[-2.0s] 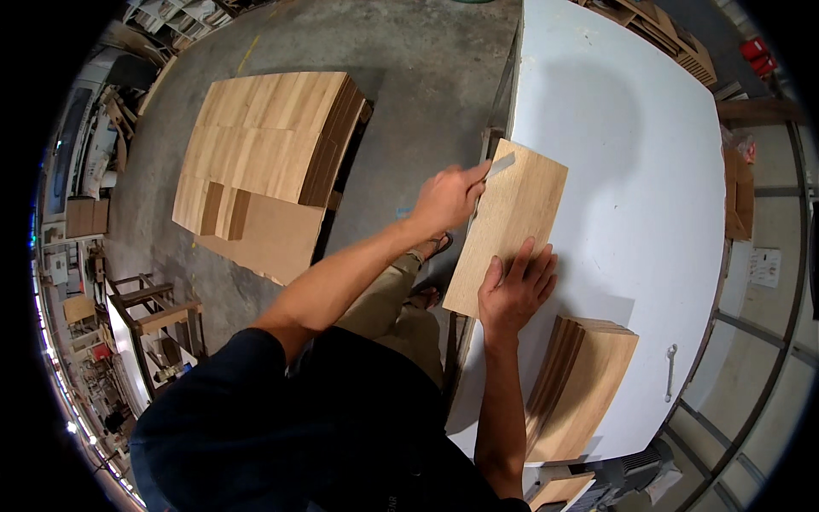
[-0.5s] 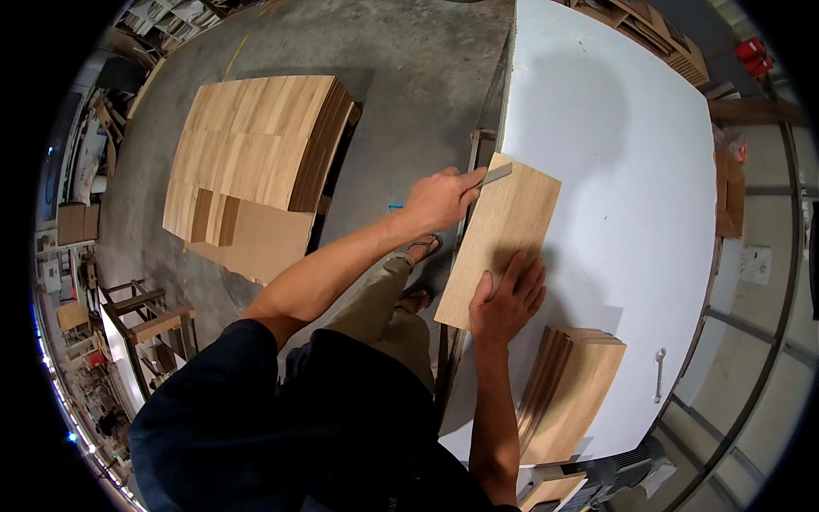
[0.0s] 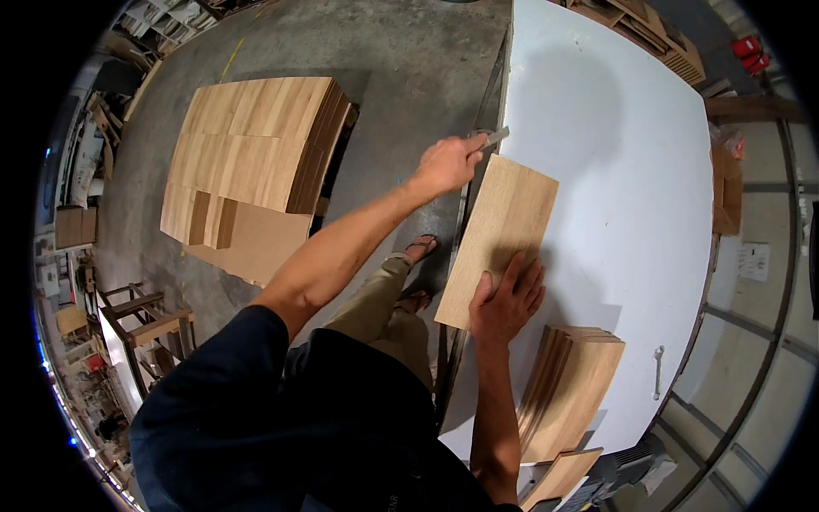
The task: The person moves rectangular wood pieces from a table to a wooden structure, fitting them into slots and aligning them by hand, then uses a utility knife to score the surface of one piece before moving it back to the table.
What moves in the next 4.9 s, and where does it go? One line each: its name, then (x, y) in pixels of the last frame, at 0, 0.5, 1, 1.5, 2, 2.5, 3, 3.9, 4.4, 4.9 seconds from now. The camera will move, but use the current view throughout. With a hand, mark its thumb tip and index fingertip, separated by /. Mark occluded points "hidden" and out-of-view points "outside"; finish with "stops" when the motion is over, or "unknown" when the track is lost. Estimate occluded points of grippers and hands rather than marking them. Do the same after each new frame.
blue utility knife: (458, 154) (428, 243) (437, 224) (522, 107) (546, 107) stops
rectangular wood board: (498, 243) (499, 243) (502, 248) (497, 236) (547, 364) (553, 390) (554, 387) hidden hidden hidden
stack of wood boards: (569, 392) (569, 392) (569, 392) (569, 392) (569, 392) (569, 392) (546, 389) (548, 385) (539, 383) (530, 381)
left hand: (480, 158)/(483, 138) (443, 254)/(480, 242) (450, 236)/(484, 232) (534, 123)/(567, 120) (567, 317)/(569, 307) (599, 352)/(589, 317) (584, 362)/(582, 332) (530, 338)/(596, 309) (520, 329)/(585, 305) (505, 331)/(573, 299)
right hand: (488, 273)/(522, 255) (490, 278)/(523, 257) (490, 283)/(522, 263) (432, 274)/(509, 262) (479, 411)/(551, 387) (541, 445)/(536, 432) (541, 438)/(537, 432) (493, 426)/(525, 437) (488, 423)/(517, 435) (482, 427)/(516, 442)

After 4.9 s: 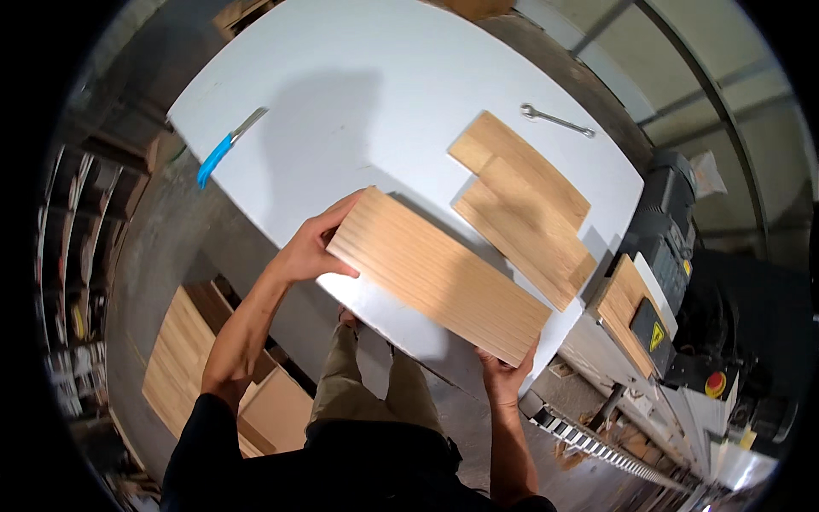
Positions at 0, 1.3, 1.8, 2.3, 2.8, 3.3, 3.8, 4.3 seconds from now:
stack of wood boards: (438, 275) (266, 480) (249, 483) (253, 466) (250, 464) stops
left hand: (358, 277)/(364, 193) (293, 497)/(282, 490) (275, 498)/(280, 491) (275, 475)/(279, 470) (269, 471)/(275, 467) (264, 467)/(267, 462) (259, 464)/(263, 460) (260, 472)/(264, 459)
right hand: (475, 347)/(527, 319) (259, 439)/(249, 422) (236, 454)/(235, 447) (242, 447)/(240, 437) (236, 445)/(234, 431) (229, 433)/(237, 425) (225, 430)/(235, 423) (231, 444)/(240, 436)

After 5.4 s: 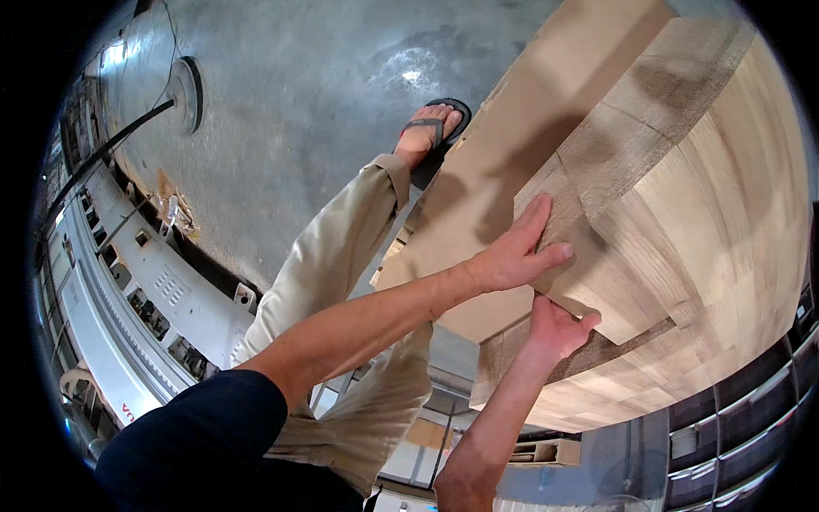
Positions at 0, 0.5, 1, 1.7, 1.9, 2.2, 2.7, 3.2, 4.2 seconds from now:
stack of wood boards: (586, 271) (584, 265) (576, 264) (600, 279) (600, 279) (600, 279) (600, 279) (600, 279) hidden
rectangular wood board: hidden hidden hidden hidden hidden hidden (323, 479) (325, 474) outside
rectangular wood board: hidden hidden hidden hidden hidden hidden (283, 457) (283, 457) (324, 469)
left hand: (569, 252)/(544, 198) (529, 164)/(545, 183) (549, 178)/(567, 160) (424, 215)/(427, 204) (329, 218)/(321, 196) (334, 247)/(327, 231) (359, 436)/(363, 427) (379, 468)/(384, 462) (330, 458)/(329, 463)

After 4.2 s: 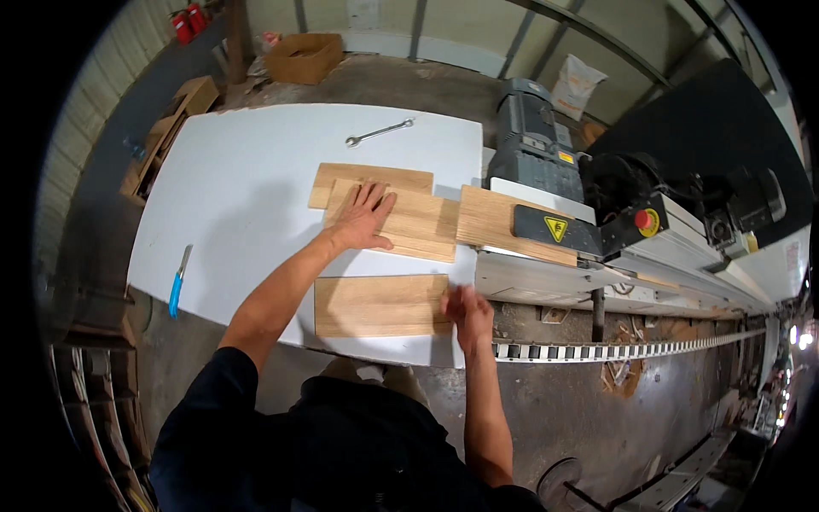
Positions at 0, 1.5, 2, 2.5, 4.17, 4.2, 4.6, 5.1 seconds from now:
rectangular wood board: (394, 221) (394, 281) (377, 306) (376, 302) hidden hidden hidden hidden
rectangular wood board: hidden (531, 239) (531, 239) (508, 229) (367, 290) (367, 290) (302, 280) (239, 204)
left hand: (387, 244)/(391, 194) (367, 278)/(362, 281) (370, 294)/(370, 281) (382, 271)/(382, 267) (322, 282)/(341, 270) (321, 281)/(340, 270) (278, 273)/(290, 263) (219, 239)/(222, 233)
right hand: (468, 287)/(455, 293) (461, 270)/(478, 252) (451, 303)/(452, 305) (464, 217)/(453, 221) (487, 300)/(482, 289) (491, 295)/(486, 285) (414, 304)/(407, 300) (451, 249)/(473, 240)

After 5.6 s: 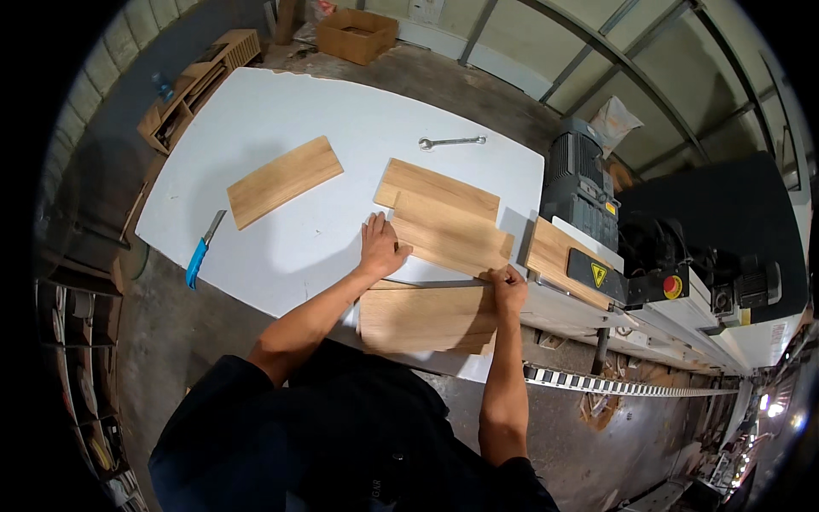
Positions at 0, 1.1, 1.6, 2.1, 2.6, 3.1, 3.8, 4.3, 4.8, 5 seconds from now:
rectangular wood board: (438, 188) (438, 188) (438, 188) (438, 188) (438, 188) (427, 236) (420, 289) (420, 289) hidden hidden
rectangular wood board: (449, 236) (417, 313) hidden hidden hidden hidden hidden hidden hidden hidden
rectangular wood board: (563, 261) (535, 262) (448, 313) (426, 312) (404, 294) (404, 294) hidden hidden hidden hidden
rectangular wood board: hidden hidden hidden hidden hidden (600, 295) (556, 264) (502, 286) (434, 293) (422, 295)
left hand: (400, 241)/(389, 223) (440, 300)/(436, 281) (385, 313)/(391, 294) (374, 314)/(370, 308) (363, 221)/(346, 205) (359, 237)/(350, 213) (414, 292)/(418, 271) (449, 274)/(452, 263) (360, 266)/(363, 253) (351, 266)/(343, 249)
right hand: (492, 271)/(499, 266) (507, 274)/(504, 274) (512, 331)/(505, 328) (490, 320)/(487, 321) (477, 248)/(490, 245) (480, 280)/(491, 272) (539, 268)/(527, 274) (485, 309)/(477, 304) (492, 318)/(487, 316) (481, 314)/(487, 313)

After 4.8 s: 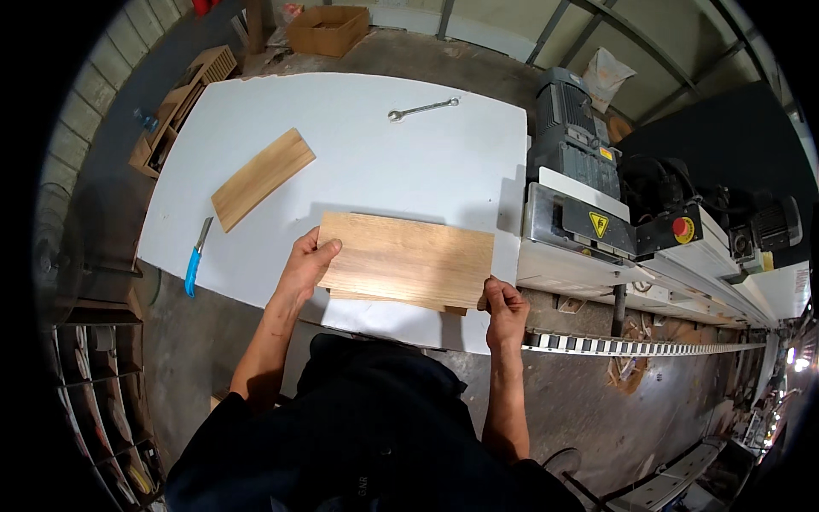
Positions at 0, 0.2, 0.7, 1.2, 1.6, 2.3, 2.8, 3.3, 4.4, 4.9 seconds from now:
stack of wood boards: (399, 282) (399, 282) (402, 266) (403, 260) (400, 264) (402, 269) (400, 279) (396, 277) (269, 398) outside
left hand: (341, 243)/(345, 230) (334, 246)/(327, 230) (361, 252)/(353, 247) (352, 278)/(337, 237) (350, 286)/(328, 236) (347, 293)/(331, 243) (349, 301)/(327, 247) (350, 300)/(327, 245) (265, 428)/(205, 400) outside
right hand: (489, 283)/(484, 282) (479, 281)/(487, 279) (458, 267)/(466, 273) (458, 295)/(492, 256) (456, 307)/(490, 266) (448, 309)/(483, 268) (455, 314)/(476, 288) (462, 316)/(490, 279) (389, 305)/(364, 233) (279, 457)/(219, 426)

